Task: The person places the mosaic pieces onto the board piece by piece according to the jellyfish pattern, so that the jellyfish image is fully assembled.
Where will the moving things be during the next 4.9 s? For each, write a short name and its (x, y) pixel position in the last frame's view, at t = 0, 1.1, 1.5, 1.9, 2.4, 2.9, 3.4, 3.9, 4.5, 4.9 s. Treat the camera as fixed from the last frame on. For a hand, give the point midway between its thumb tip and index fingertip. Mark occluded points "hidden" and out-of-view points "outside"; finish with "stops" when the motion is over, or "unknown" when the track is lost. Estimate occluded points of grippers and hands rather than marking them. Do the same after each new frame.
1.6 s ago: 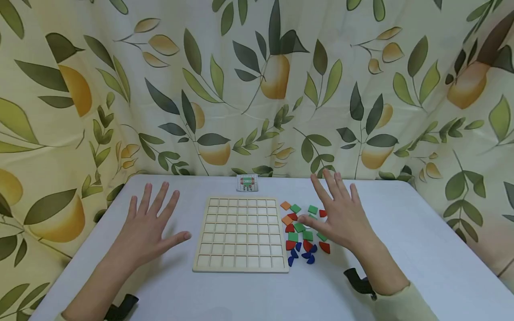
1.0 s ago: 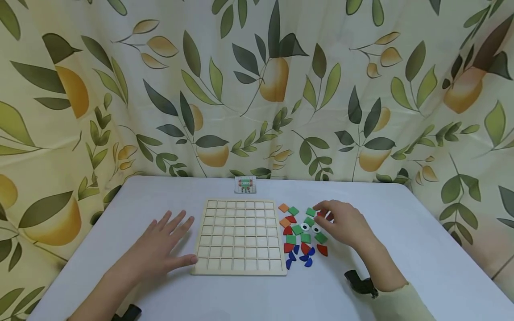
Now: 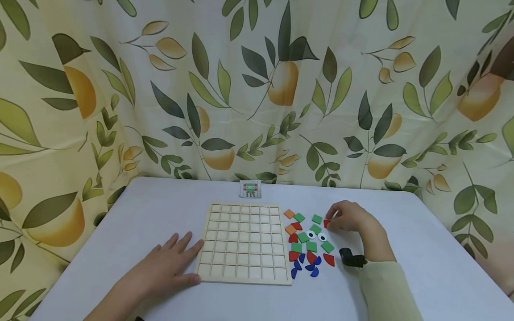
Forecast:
red quarter-circle tile: (327, 223) (309, 214) (296, 216) (282, 215) (264, 218) stops
right hand: (336, 223) (315, 211) (303, 213) (290, 214) (273, 215) (272, 217) (285, 205) (317, 206) (322, 217) (322, 216)

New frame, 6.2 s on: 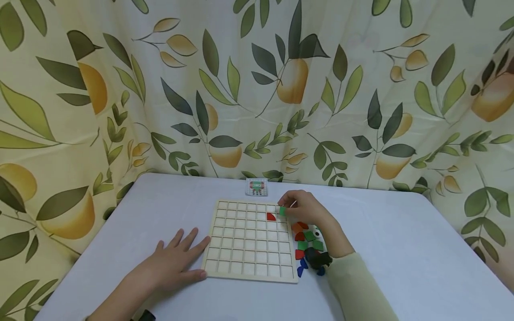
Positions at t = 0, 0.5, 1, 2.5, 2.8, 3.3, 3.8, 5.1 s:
green square tile: (283, 211) (265, 214) stops
green square tile: (306, 216) (306, 216) (306, 216) (306, 216) (306, 216) (304, 215) (305, 214) (281, 210)
right hand: (291, 208) (273, 211) (268, 212) (309, 205) (312, 209) (310, 214) (312, 214) (290, 207)

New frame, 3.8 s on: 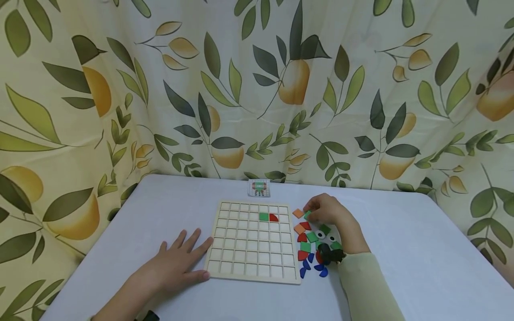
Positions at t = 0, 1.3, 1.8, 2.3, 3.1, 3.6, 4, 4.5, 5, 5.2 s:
green square tile: (308, 215) (283, 211) (259, 215) (251, 215) stops
green square tile: (324, 229) (324, 229) (324, 229) (324, 229) (324, 229) (324, 229) (324, 227) (321, 226) (318, 225) (314, 221)
right hand: (314, 215) (293, 207) (267, 211) (259, 213) (292, 208) (334, 226) (334, 227) (329, 226) (325, 224) (322, 220)

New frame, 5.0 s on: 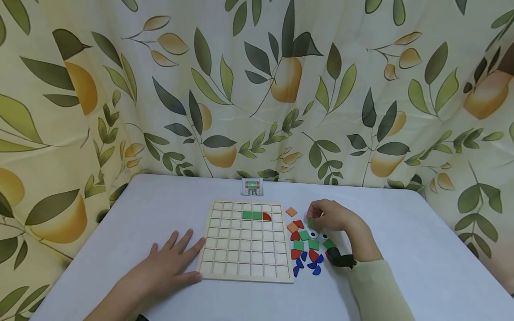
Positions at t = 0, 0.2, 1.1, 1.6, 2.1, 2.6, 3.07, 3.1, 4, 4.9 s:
green square tile: (311, 223) (307, 219) (266, 208) (246, 209) (237, 213) stops
red quarter-circle tile: (299, 224) (299, 224) (299, 224) (299, 224) (299, 224) (299, 224) (299, 224) (299, 224) (298, 223) (268, 211)
right hand: (318, 222) (315, 218) (274, 206) (255, 205) (246, 209) (244, 212) (264, 205) (268, 204) (305, 224) (274, 212)

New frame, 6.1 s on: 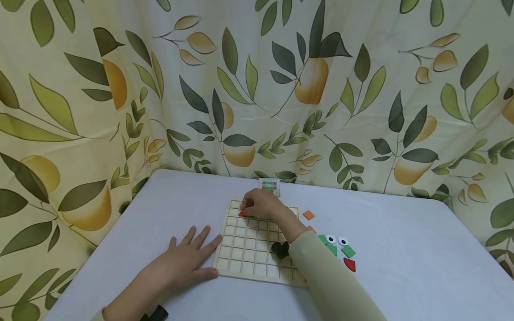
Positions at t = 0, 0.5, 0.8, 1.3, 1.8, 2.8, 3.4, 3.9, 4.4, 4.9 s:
orange square tile: (308, 215) (308, 215) (308, 215) (308, 215) (312, 220) (306, 216) (289, 225) (285, 226) stops
right hand: (252, 212) (278, 205) (312, 209) (317, 214) (320, 223) (312, 220) (297, 226) (294, 227) (297, 229) (313, 220)

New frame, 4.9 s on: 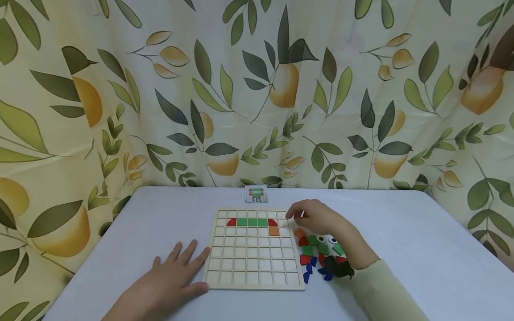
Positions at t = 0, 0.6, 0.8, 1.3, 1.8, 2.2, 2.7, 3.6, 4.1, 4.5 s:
red quarter-circle tile: (303, 242) (302, 241) (302, 241) (303, 240) (288, 232) (275, 238) stops
green square tile: (312, 241) hidden hidden hidden hidden hidden hidden (312, 240) (309, 236) (294, 233)
right hand: (300, 220) (310, 240) (310, 241) (311, 240) (296, 230) (285, 233) (284, 240) (319, 238) (318, 236) (303, 229)

